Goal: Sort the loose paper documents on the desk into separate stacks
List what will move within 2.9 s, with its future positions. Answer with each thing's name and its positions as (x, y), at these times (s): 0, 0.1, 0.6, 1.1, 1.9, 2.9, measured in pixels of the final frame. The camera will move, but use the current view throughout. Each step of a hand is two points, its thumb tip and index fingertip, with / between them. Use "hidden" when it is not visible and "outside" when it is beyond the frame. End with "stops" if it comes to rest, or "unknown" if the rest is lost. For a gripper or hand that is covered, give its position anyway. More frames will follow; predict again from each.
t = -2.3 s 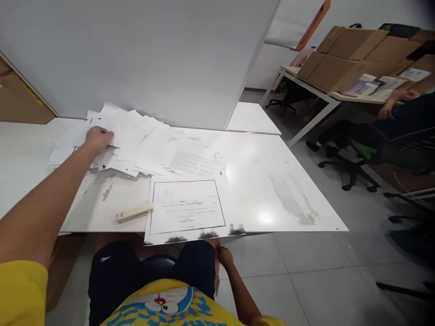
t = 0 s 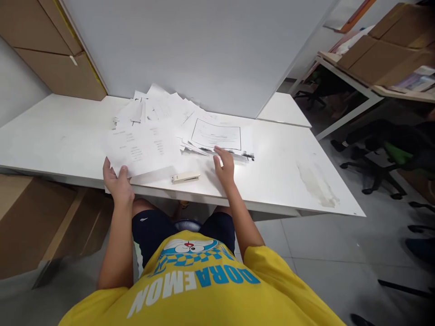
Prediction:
white sheet with two text columns: (141, 149) (147, 148) (233, 179) (232, 186) (227, 186) (256, 141)
left hand: (126, 165)/(106, 156) (129, 165)/(110, 157) (196, 181)/(194, 165) (197, 187)/(202, 174) (195, 185)/(201, 174) (187, 173)/(193, 168)
right hand: (215, 157)/(211, 151) (208, 167)/(204, 160) (230, 189)/(229, 192) (232, 197)/(229, 200) (229, 195)/(225, 198) (245, 156)/(246, 152)

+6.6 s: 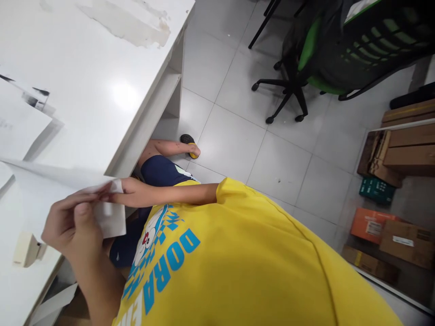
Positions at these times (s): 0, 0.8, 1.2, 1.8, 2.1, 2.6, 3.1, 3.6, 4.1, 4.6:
cream stapler: (26, 250) (40, 241) (35, 253) (37, 262) (42, 265) (30, 286) (25, 281) (26, 276) (13, 286) outside
white sheet with faint print: (88, 195) (102, 188) (94, 193) (93, 201) (97, 199) outside outside (65, 96) (71, 89) (58, 75)
small stack of white papers: outside outside outside outside outside outside outside (2, 159) outside outside
right hand: (94, 210)/(100, 202) (104, 205)/(116, 201) (100, 215)/(117, 208) (101, 220)/(112, 210) (103, 219)/(108, 200) (18, 172)/outside (31, 185)/(11, 160) (74, 113)/(71, 108) (83, 115)/(73, 89) (73, 93)/(63, 80)

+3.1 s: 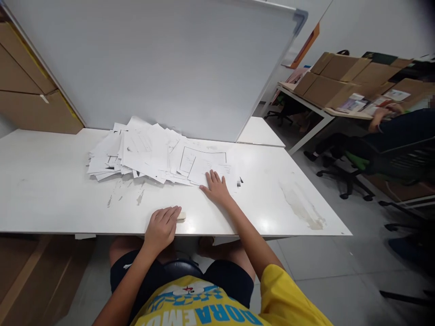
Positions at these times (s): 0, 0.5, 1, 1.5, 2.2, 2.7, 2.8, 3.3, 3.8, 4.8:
cream stapler: (178, 217) (180, 216) (178, 215) (187, 214) (183, 212) (185, 207) (186, 208) (186, 210) (191, 210) (181, 209)
certificate sheet with black border: (200, 157) (241, 167) (257, 169) stops
white sheet with faint print: (211, 171) (252, 182) (260, 184) (269, 182) (218, 212) (216, 214) (217, 215) (211, 214) (218, 216) (187, 153)
small stack of white papers: (187, 177) (224, 181) (231, 175) stops
left hand: (174, 220)/(184, 206) (175, 220)/(183, 207) (169, 207)/(174, 200) (177, 217)/(184, 206) (178, 215)/(178, 199) (173, 216)/(180, 199) (172, 218)/(182, 202) (175, 220)/(185, 205) (181, 226)/(189, 205) (191, 178)/(209, 171)
right hand: (202, 185)/(208, 173) (247, 188)/(244, 184) (248, 192)/(256, 183) (263, 189)/(263, 182) (212, 233)/(205, 219) (215, 237)/(205, 222) (217, 238)/(207, 223) (211, 237)/(203, 221) (241, 238)/(233, 220) (224, 202)/(226, 179)

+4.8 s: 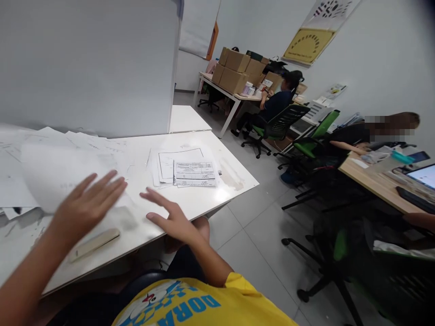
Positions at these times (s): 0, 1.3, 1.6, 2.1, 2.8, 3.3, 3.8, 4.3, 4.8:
cream stapler: (94, 244) (104, 242) (107, 240) (112, 239) (112, 237) (106, 241) (100, 246) (100, 246) (115, 242)
white sheet with two text columns: hidden (185, 198) (185, 198) (185, 198) (185, 198) (185, 198) (194, 197) (169, 221) (155, 231)
printed form with black tables: (195, 174) (200, 183) (191, 188) (154, 228) (153, 227) (155, 226) (21, 167) (44, 179) (45, 183)
left hand: (103, 199)/(127, 182) (110, 241)/(112, 228) (111, 239)/(111, 225) (117, 242)/(119, 227) (113, 244)/(120, 226) (132, 235)/(132, 234) (54, 201)/(50, 182) (75, 213)/(72, 205) (115, 247)/(121, 231)
right hand: (148, 211)/(146, 186) (200, 193)/(196, 193) (185, 208)/(179, 208) (171, 244)/(165, 246) (177, 236)/(164, 226) (173, 229)/(160, 214) (191, 208)/(201, 188) (195, 228)/(181, 218) (181, 240)/(163, 230)

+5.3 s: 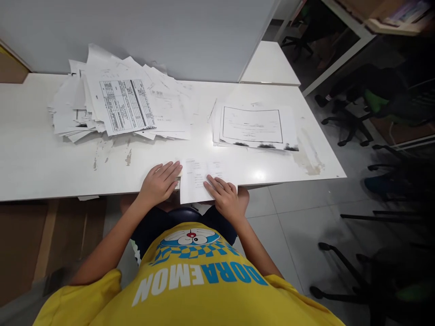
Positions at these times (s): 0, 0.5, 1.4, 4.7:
cream stapler: (174, 178) (177, 174) (177, 171) (165, 173)
white sheet with two text columns: (205, 178) (207, 177) (200, 179) (138, 107)

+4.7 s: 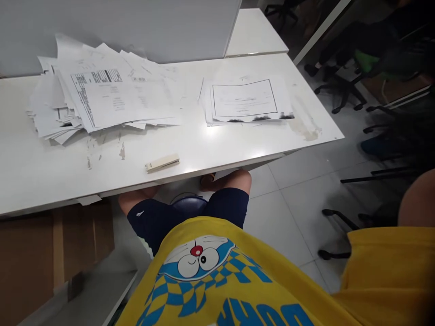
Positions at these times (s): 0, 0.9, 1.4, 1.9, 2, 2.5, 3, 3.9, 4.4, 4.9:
cream stapler: (162, 164) (162, 164) (161, 162) (162, 154) (163, 153) (168, 152) (167, 152) (163, 158) (164, 156) (164, 153)
certificate sheet with black border: (245, 99) (245, 99) (241, 94) (239, 99) (239, 97) (210, 135) (203, 140) (212, 111) (110, 88) (107, 87)

